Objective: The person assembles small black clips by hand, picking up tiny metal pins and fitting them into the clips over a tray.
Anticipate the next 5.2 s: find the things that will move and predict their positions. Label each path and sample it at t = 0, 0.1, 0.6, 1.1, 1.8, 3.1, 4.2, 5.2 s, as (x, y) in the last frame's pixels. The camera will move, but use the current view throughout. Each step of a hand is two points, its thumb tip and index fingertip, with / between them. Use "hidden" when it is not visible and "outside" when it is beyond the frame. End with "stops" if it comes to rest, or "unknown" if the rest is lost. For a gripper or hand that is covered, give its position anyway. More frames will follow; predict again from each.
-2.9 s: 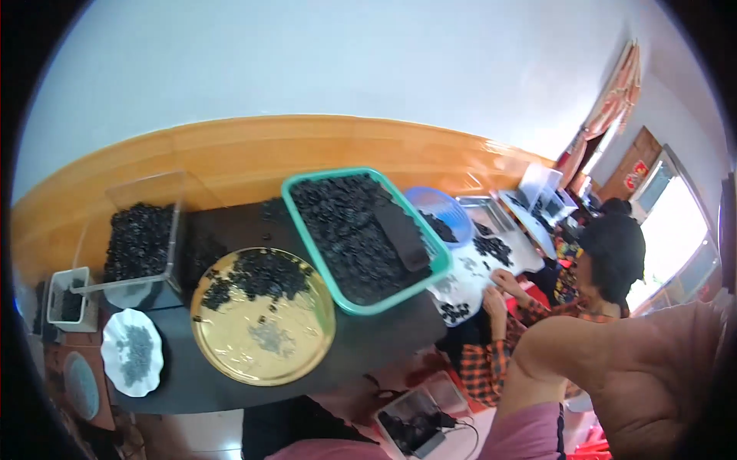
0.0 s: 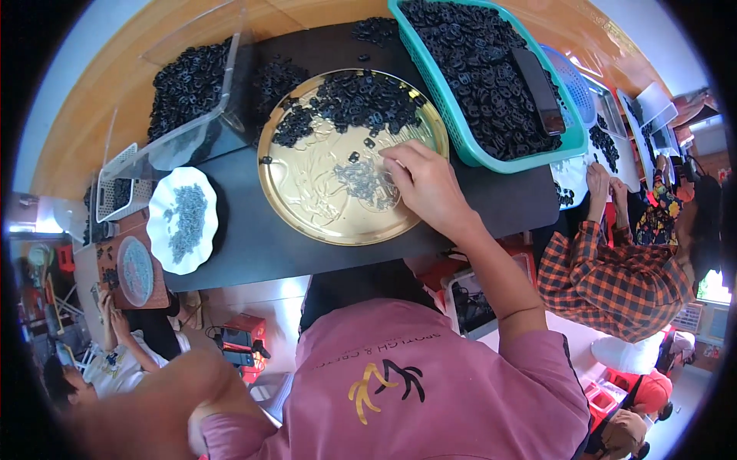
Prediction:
small black clip piece: (368, 143) (368, 143) (371, 138) (373, 133) (356, 174) (289, 222) hidden (291, 221)
left hand: outside (187, 410)/(194, 359) (300, 286)/(315, 267) (325, 266)/(330, 249) (352, 188)/(352, 173) (287, 226)/(290, 218) unknown
right hand: (394, 165)/(388, 157) (391, 152)/(387, 145) (378, 142)/(380, 139) (379, 141)/(376, 136) (370, 175)/(362, 165) (388, 161)/(391, 159) stops

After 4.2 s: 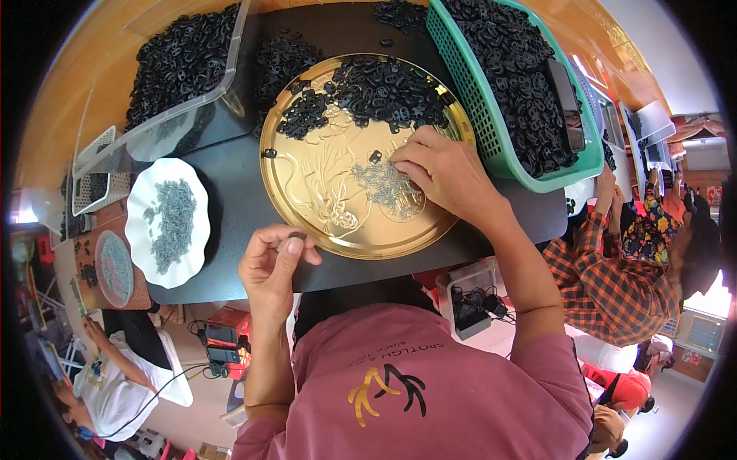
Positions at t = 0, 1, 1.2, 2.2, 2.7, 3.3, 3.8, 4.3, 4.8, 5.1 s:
small black clip piece: hidden (297, 235) (299, 235) (318, 238) (337, 220) (365, 214) (373, 218) (372, 217) (372, 215) (372, 207)
right hand: (410, 167)/(405, 163) (410, 166)/(407, 161) (413, 159)/(411, 155) (416, 149)/(420, 149) (410, 155)/(401, 139) (384, 203)/(383, 203) (382, 210)/(384, 210) (385, 208)/(388, 210) (378, 209)/(384, 211) (386, 205)/(388, 206)

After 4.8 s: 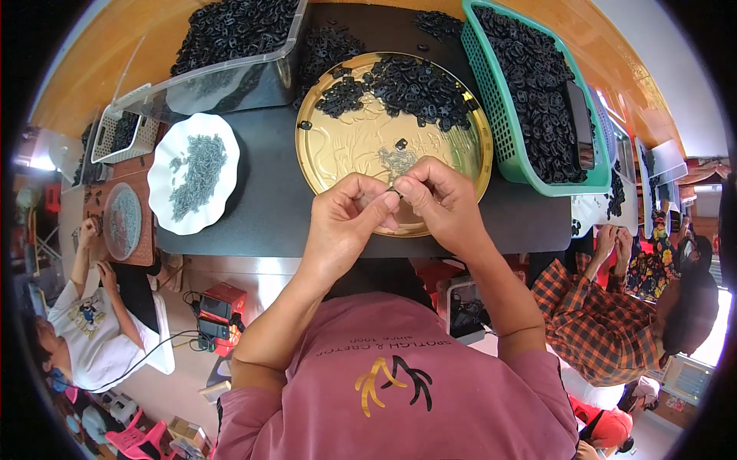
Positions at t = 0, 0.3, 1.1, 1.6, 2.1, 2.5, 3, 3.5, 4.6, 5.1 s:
small black clip piece: (393, 191) (394, 184) (397, 196) (387, 184) (377, 184) (378, 184) (385, 184) (404, 176) (384, 174) (372, 169)
rounded black clip piece: hidden hidden hidden hidden (445, 127) (438, 133) (438, 128) (417, 154) (390, 172) (377, 168)
left hand: (393, 197)/(391, 198) (395, 188)/(395, 190) (397, 203)/(397, 202) (384, 188)/(383, 189) (373, 187)/(373, 187) (375, 186)/(374, 187) (381, 187)/(382, 185) (399, 177)/(402, 171) (375, 174)/(379, 171) (362, 171)/(367, 169)
right hand: (399, 186)/(404, 190) (406, 185)/(408, 187) (406, 197)/(413, 195) (422, 171)/(420, 170) (454, 139)/(453, 126) (452, 141)/(451, 131) (442, 135)/(444, 128) (429, 158)/(426, 159) (401, 180)/(406, 178) (421, 164)/(424, 164)

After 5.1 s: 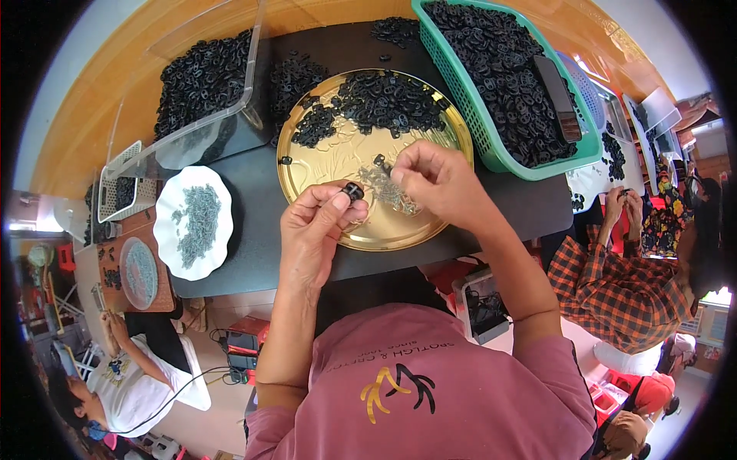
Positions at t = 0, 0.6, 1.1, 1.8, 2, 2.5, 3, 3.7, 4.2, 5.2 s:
small black clip piece: (350, 193) (354, 191) (351, 193) (339, 186) (341, 188) (355, 197) (373, 201) (378, 199) (378, 199) (380, 221)
rounded black clip piece: (355, 191) (362, 193) (361, 209) (363, 205) (363, 206) (386, 186) (391, 187) (384, 193) (382, 194) (381, 218)
left hand: (341, 197)/(346, 194) (344, 196)/(350, 194) (348, 199)/(353, 197) (332, 189)/(341, 189) (332, 190)/(341, 186) (346, 201)/(350, 197) (369, 205)/(369, 204) (374, 204)/(372, 203) (374, 206)/(373, 207) (395, 236)/(383, 209)
right hand: (398, 177)/(401, 176) (377, 195)/(366, 178) (388, 189)/(376, 174) (376, 217)/(372, 200) (374, 215)/(371, 198) (395, 189)/(388, 180) (403, 192)/(396, 179) (397, 199)/(392, 184) (397, 204)/(390, 188) (398, 203)/(396, 201)

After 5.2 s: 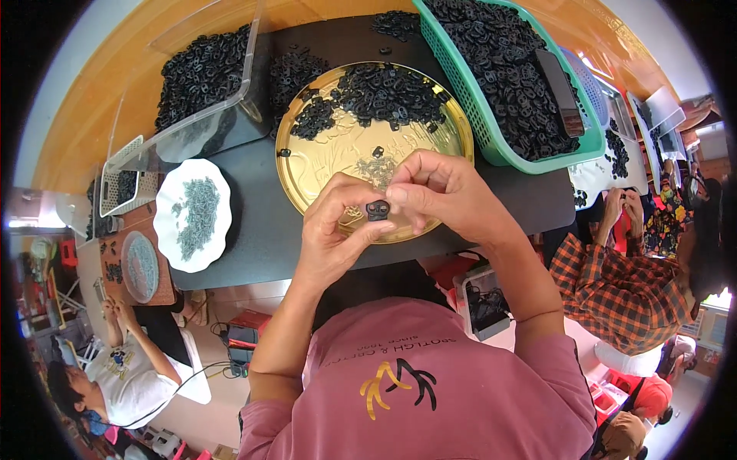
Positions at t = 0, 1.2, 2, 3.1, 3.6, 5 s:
small black clip piece: (378, 152) (378, 152) (377, 153) (373, 207) (378, 243) (360, 199)
left hand: (392, 228)/(379, 201) (393, 230)/(379, 203) (358, 216)/(356, 204) (372, 217)/(365, 209) (373, 251)/(373, 242) (355, 203)/(358, 195)
right hand: (395, 194)/(393, 193) (392, 213)/(391, 225) (396, 155)/(390, 149) (385, 209)/(379, 201) (394, 246)/(393, 239) (409, 172)/(401, 162)

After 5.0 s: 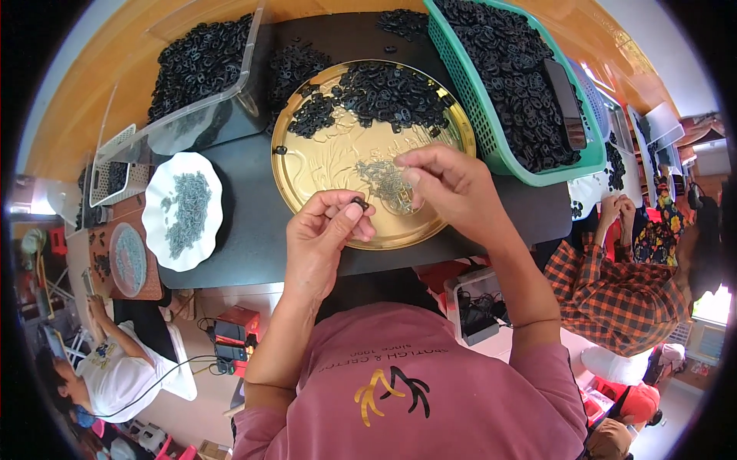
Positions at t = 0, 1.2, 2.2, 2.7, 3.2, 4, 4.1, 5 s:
small black clip piece: (359, 204) (375, 207) (385, 202) stops
tiny metal pin: (401, 169) (379, 201) (386, 199) (392, 200) (389, 201) (389, 196) (389, 196) (390, 204)
left hand: (353, 208)/(357, 198) (371, 213)/(370, 208) (379, 208)/(378, 203) stops
right hand: (411, 177)/(403, 167) (388, 201)/(391, 201) (392, 196)/(395, 196) (402, 196)/(399, 198) (398, 196)/(397, 200) (399, 192)/(390, 193) (397, 193)/(391, 193) (397, 203)/(400, 196)

